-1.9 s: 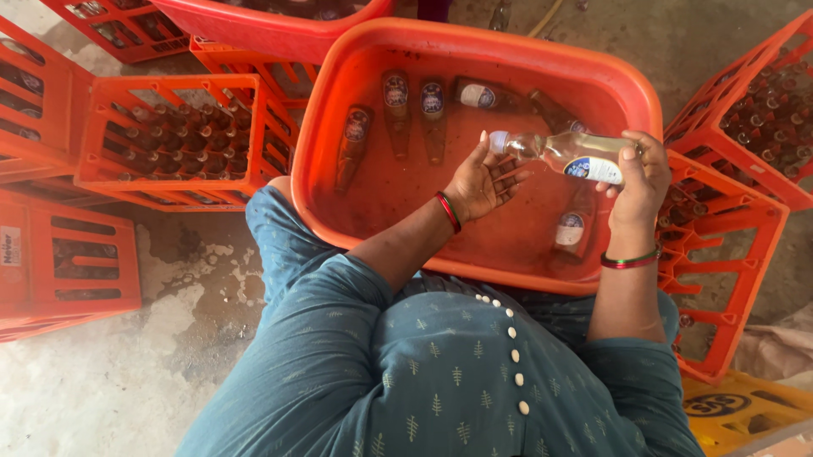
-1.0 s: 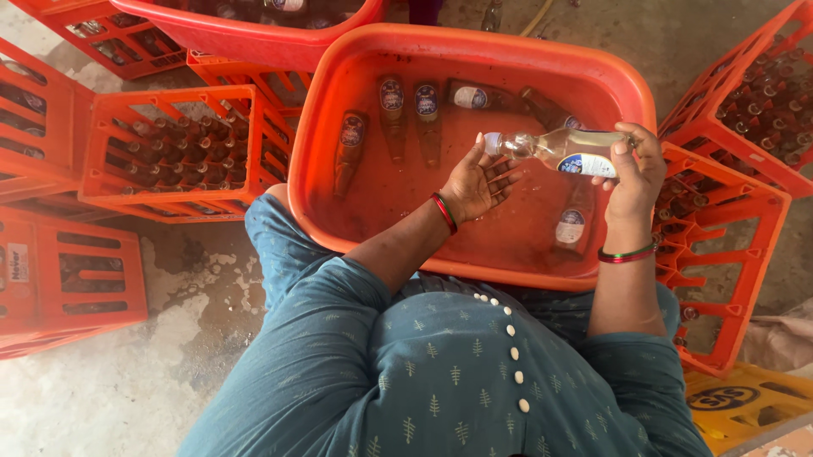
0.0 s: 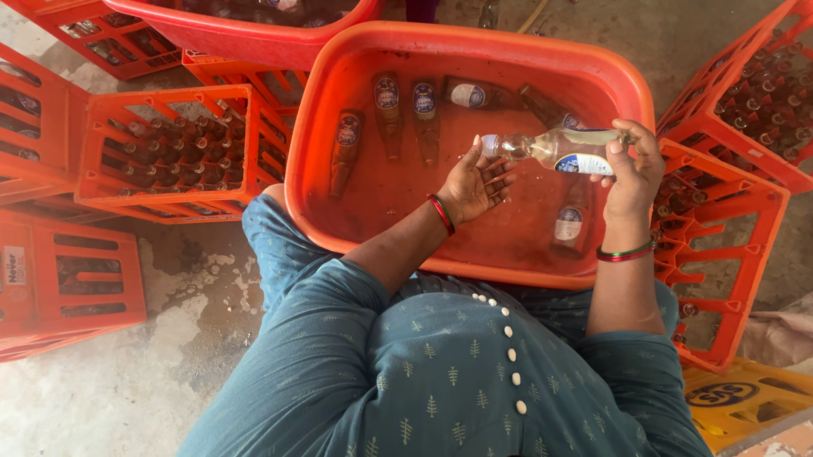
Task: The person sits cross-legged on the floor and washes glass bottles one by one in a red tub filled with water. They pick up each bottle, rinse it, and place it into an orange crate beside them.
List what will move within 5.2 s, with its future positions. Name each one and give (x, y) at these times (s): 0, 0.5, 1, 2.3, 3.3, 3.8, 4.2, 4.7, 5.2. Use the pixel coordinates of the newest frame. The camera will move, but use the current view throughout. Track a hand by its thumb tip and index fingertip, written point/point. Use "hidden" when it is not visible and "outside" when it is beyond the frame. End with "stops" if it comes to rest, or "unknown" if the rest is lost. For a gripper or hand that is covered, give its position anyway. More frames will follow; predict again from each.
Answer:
left hand: (474, 138)/(505, 156) (474, 139)/(505, 157) (474, 138)/(505, 156) (474, 139)/(504, 158) (475, 141)/(504, 162) (476, 142)/(505, 162) (476, 141)/(505, 160) (476, 143)/(506, 162) (479, 150)/(510, 173)

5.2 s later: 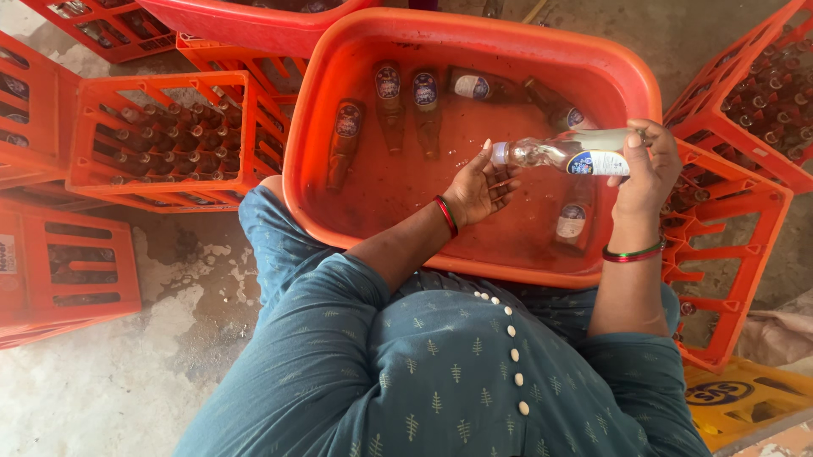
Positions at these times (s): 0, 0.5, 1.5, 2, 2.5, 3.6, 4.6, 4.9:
clear glass bottle with blue-white label and pale top: (569, 154) (569, 158) (585, 111) (570, 140) (560, 150) (567, 150) (538, 157) (529, 161)
left hand: (484, 141)/(515, 166) (490, 150)/(519, 178) (508, 92)/(519, 103) (493, 124)/(499, 137) (486, 139)/(490, 164) (492, 140)/(494, 145) (480, 141)/(483, 139) (472, 145)/(473, 145)
right hand: (632, 134)/(633, 124) (618, 139)/(629, 128) (663, 122)/(647, 111) (644, 135)/(635, 125) (625, 132)/(620, 127) (651, 128)/(629, 128) (587, 151)/(571, 153) (573, 161)/(567, 156)

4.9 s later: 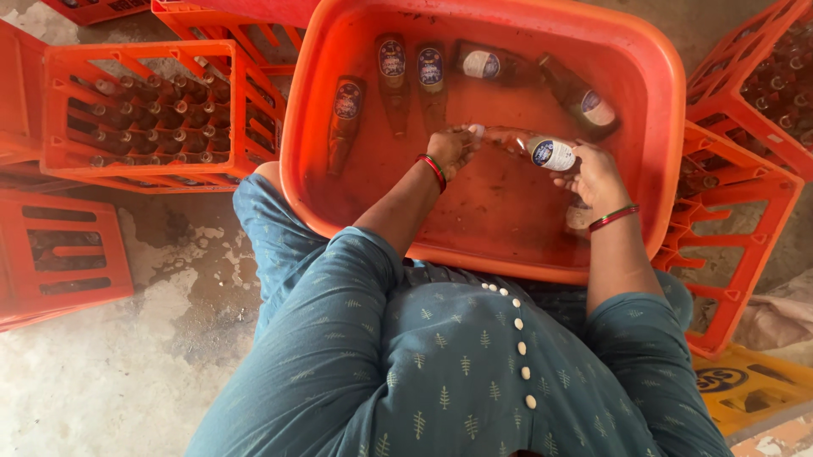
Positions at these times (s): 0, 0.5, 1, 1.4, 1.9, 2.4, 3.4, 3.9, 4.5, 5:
clear glass bottle with blue-white label and pale top: (531, 147) (533, 147) (535, 147) (541, 131) (557, 114) (562, 110) (657, 44) (632, 32) (645, 43) (668, 127)
left hand: (472, 129)/(472, 129) (467, 126)/(476, 134) (473, 131)/(477, 136) (472, 127)/(473, 125) (472, 113)/(475, 116) (476, 111)/(479, 116) (557, 108)/(551, 73) (536, 28)/(542, 73) (537, 25)/(550, 57) (683, 135)/(702, 95)
right hand: (576, 148)/(568, 142) (579, 146)/(570, 140) (581, 143)/(577, 132) (593, 122)/(593, 106) (604, 110)/(620, 83) (610, 107)/(634, 77) unknown

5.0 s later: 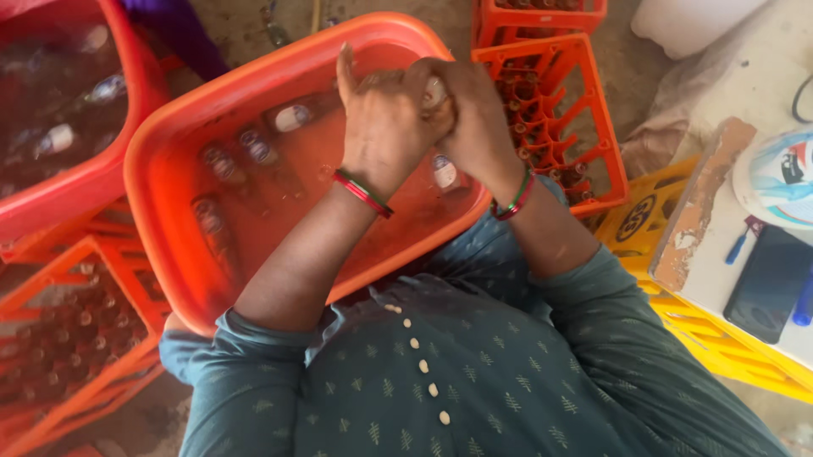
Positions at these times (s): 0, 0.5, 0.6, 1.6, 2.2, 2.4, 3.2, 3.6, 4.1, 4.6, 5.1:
clear glass bottle with blue-white label and pale top: (436, 96) (595, 62) (586, 68) hidden (554, 98) stops
greenish glass bottle with blue label: (384, 97) (384, 97) (384, 97) (384, 97) (381, 133) (383, 144) (401, 137) (389, 133) (406, 130) (409, 122) (405, 112)
left hand: (443, 98)/(430, 64) (410, 140)/(396, 124) (388, 148)/(377, 136) (348, 107)/(349, 98) (361, 128)/(348, 113) (329, 141)/(311, 133) (337, 150)/(336, 149) (336, 141)/(332, 135) (341, 141)/(339, 132) (343, 135)/(345, 131) (341, 147)/(342, 143)
right hand: (425, 114)/(429, 69) (587, 57)/(615, 41) (580, 63)/(606, 49) (577, 87)/(581, 82) (458, 90)/(456, 78) (413, 123)/(411, 122) (436, 101)/(431, 121) (430, 105)/(416, 129) (439, 110)/(424, 129) (448, 85)/(441, 100) (449, 70)/(445, 71)

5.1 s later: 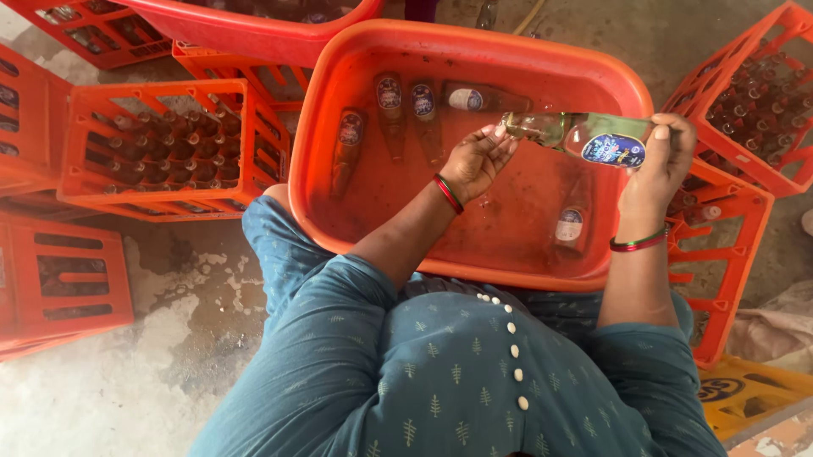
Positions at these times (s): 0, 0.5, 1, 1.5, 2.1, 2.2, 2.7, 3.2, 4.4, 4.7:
greenish glass bottle with blue label: (581, 136) (574, 134) (576, 137) (574, 138) (569, 146) (570, 145) (562, 156) (555, 160) (545, 140) (567, 152)
left hand: (498, 130)/(499, 126) (495, 132)/(507, 140) (496, 139)/(509, 146) (490, 136)/(510, 147) (487, 131)/(503, 146) (488, 128)/(503, 145) (485, 134)/(500, 151) (476, 144)/(487, 157) (516, 122)/(515, 115) (519, 133)/(524, 122)
right hand: (663, 126)/(656, 124) (651, 129)/(651, 121) (648, 126)/(648, 118) (647, 125)/(645, 117) (635, 141)/(636, 132) (628, 148)/(634, 136) (603, 168)/(622, 154) (588, 175)/(608, 157) (619, 157)/(601, 157) (624, 156)/(599, 158)

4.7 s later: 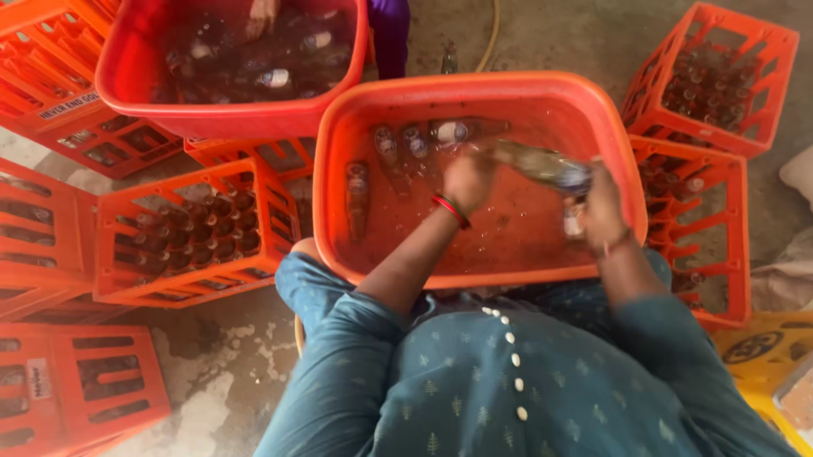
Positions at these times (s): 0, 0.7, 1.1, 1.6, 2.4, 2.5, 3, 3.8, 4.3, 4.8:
greenish glass bottle with blue label: (544, 166) (546, 164) (547, 164) (554, 168) (544, 162) (543, 160) (537, 156) (542, 165) (537, 168) (526, 169)
left hand: (498, 157)/(500, 147) (495, 150)/(501, 145) (507, 154)/(509, 143) (485, 156)/(474, 148) (476, 169)/(488, 170) (476, 168)/(486, 170) (469, 161)/(481, 159) (475, 176)/(491, 172) (475, 180)/(492, 175) (466, 170)/(477, 178)
right hand: (594, 160)/(573, 165) (591, 162)/(575, 168) (598, 168)/(570, 176) (622, 154)/(607, 165) (609, 138)/(607, 138) (608, 140)/(607, 138) (594, 158)/(601, 143) (593, 162)/(597, 147) (568, 170)/(576, 155) (570, 156)/(569, 147)

